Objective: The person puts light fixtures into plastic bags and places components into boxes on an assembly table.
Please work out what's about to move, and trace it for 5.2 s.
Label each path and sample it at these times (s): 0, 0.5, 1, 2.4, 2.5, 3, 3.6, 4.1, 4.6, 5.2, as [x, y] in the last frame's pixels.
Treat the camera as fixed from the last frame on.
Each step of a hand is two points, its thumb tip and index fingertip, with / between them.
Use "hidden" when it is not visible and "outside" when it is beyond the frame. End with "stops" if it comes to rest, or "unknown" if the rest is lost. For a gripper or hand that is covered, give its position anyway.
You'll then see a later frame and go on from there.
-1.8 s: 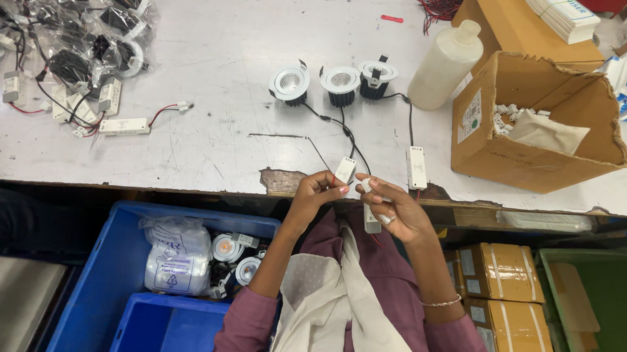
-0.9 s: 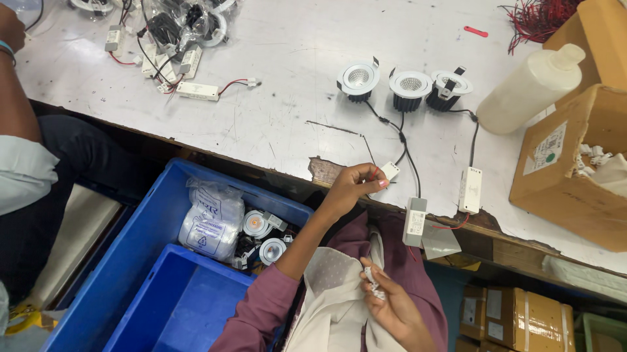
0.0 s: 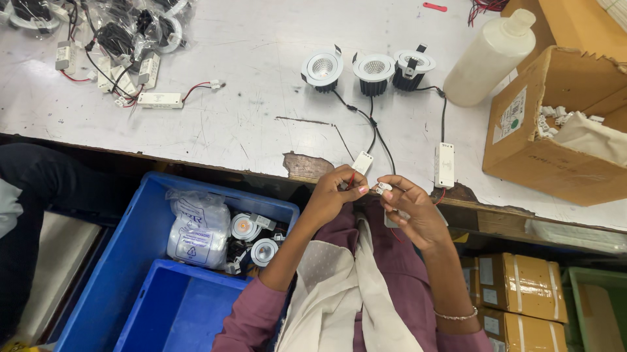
white LED driver box: [362, 164] [362, 168] [364, 171] [362, 174] [362, 173] [366, 172] [370, 176] stops
grey and white LED driver box: [390, 217] [390, 217] [390, 217] [390, 217] [390, 217] [390, 217] [408, 200] [395, 203] [388, 202] [396, 200]
small white wire connectors: [382, 188] [383, 189] [382, 194] [382, 198] [381, 198] [392, 221] [407, 271] [446, 258] [441, 255] [434, 243]
left hand: [366, 190]/[364, 190] [369, 195]/[366, 188] [364, 193]/[368, 191] [372, 199]/[369, 201] [371, 199]/[367, 199] [366, 191]/[365, 191] [403, 241]/[410, 225] [391, 246]/[398, 243] [388, 248]/[392, 245] [411, 247]/[409, 243]
right hand: [387, 194]/[379, 182] [384, 195]/[381, 186] [386, 193]/[379, 193] [381, 198]/[376, 196] [379, 198]/[376, 196] [393, 199]/[381, 197] [412, 263]/[402, 259] [448, 257]/[440, 249] [447, 250]/[435, 244] [435, 249]/[431, 237]

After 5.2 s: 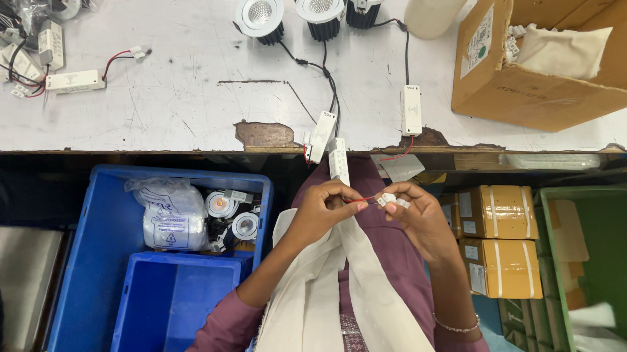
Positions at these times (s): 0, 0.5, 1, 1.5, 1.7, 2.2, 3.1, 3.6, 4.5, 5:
grey and white LED driver box: [338, 162] [332, 163] [326, 164] [322, 164] [324, 164] [324, 165] [333, 160] stops
white LED driver box: [411, 110] [411, 110] [411, 110] [411, 110] [411, 110] [411, 110] [395, 135] [359, 138] stops
small white wire connectors: [389, 199] [379, 201] [372, 203] [373, 203] [372, 203] hidden hidden [399, 186] [402, 172] [399, 172]
left hand: [363, 208]/[362, 204] [357, 209]/[354, 205] [352, 203]/[354, 200] [353, 208]/[351, 205] [356, 209]/[354, 207] [337, 205]/[334, 203] [387, 193]/[399, 186] [395, 186]/[396, 178] [375, 182]/[373, 176] [374, 180]/[373, 173]
right hand: [389, 205]/[386, 193] [376, 207]/[374, 194] [376, 201]/[370, 199] [371, 205]/[366, 200] [366, 205]/[363, 204] [395, 160]/[393, 166] [389, 197]/[391, 207] [409, 179]/[409, 183] [406, 177]/[401, 160] [408, 176]/[402, 161]

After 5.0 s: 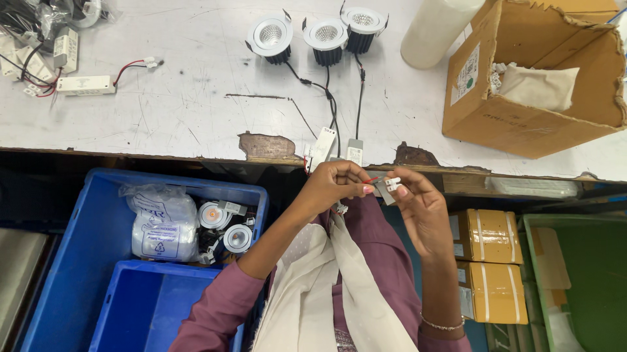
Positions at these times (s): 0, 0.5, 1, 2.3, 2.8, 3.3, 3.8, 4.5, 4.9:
white round LED downlight: [270, 39] [270, 39] [270, 39] [270, 39] [270, 39] [270, 39] [270, 39] [273, 28] [325, 8]
white round LED downlight: [326, 39] [326, 39] [326, 39] [326, 39] [326, 39] [326, 39] [326, 39] [326, 39] [357, 27]
white round LED downlight: [362, 28] [362, 28] [362, 28] [362, 28] [362, 28] [362, 28] [362, 28] [362, 28] [393, 8]
white LED driver box: [322, 149] [322, 149] [322, 149] [322, 149] [322, 149] [322, 149] [341, 145] [356, 141] [356, 141]
grey and white LED driver box: [336, 160] [336, 160] [336, 160] [336, 160] [336, 160] [311, 185] [339, 172] [390, 149] [404, 146]
white LED driver box: [355, 154] [354, 155] [354, 156] [354, 157] [350, 162] [343, 164] [369, 156] [402, 113] [415, 111]
small white wire connectors: [393, 184] [390, 187] [387, 191] [389, 195] [385, 199] [372, 185] [385, 204] [426, 166] [441, 168]
left hand: [369, 190]/[368, 183] [368, 189]/[367, 186] [369, 193]/[368, 190] [373, 201]/[372, 200] [370, 203]/[369, 201] [286, 154]/[264, 121] [361, 189]/[332, 140] [306, 57]/[238, 10] [370, 49]/outside
right hand: [401, 188]/[396, 174] [395, 191]/[391, 178] [385, 195]/[383, 184] [390, 195]/[383, 189] [382, 202]/[378, 196] [377, 186]/[336, 185] [367, 164]/[356, 163] [397, 110]/[401, 102] [413, 105]/[420, 96]

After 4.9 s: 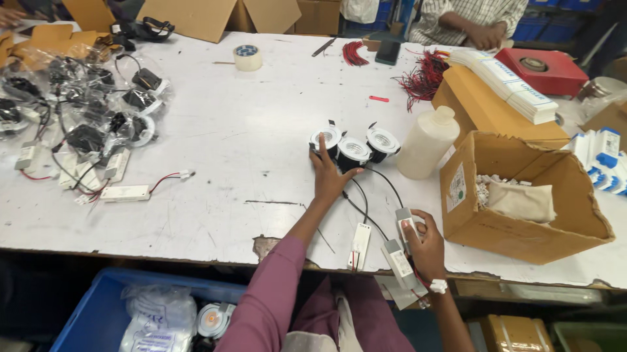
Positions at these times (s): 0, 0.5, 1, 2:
white round LED downlight: [326, 143] [367, 121] stops
white round LED downlight: [353, 154] [385, 138] stops
white round LED downlight: [381, 144] [402, 123] stops
white LED driver box: [360, 245] [363, 215] [365, 210] [369, 198]
grey and white LED driver box: [400, 264] [387, 238] stops
small white wire connectors: [438, 286] [419, 267] [406, 260] hidden
left hand: [364, 172]/[317, 135] [385, 155]/[362, 115] [348, 177]/[344, 163] [360, 215]/[362, 209]
right hand: [404, 224]/[410, 214] [416, 216]/[423, 213] [430, 220]/[426, 216] [419, 229]/[419, 226]

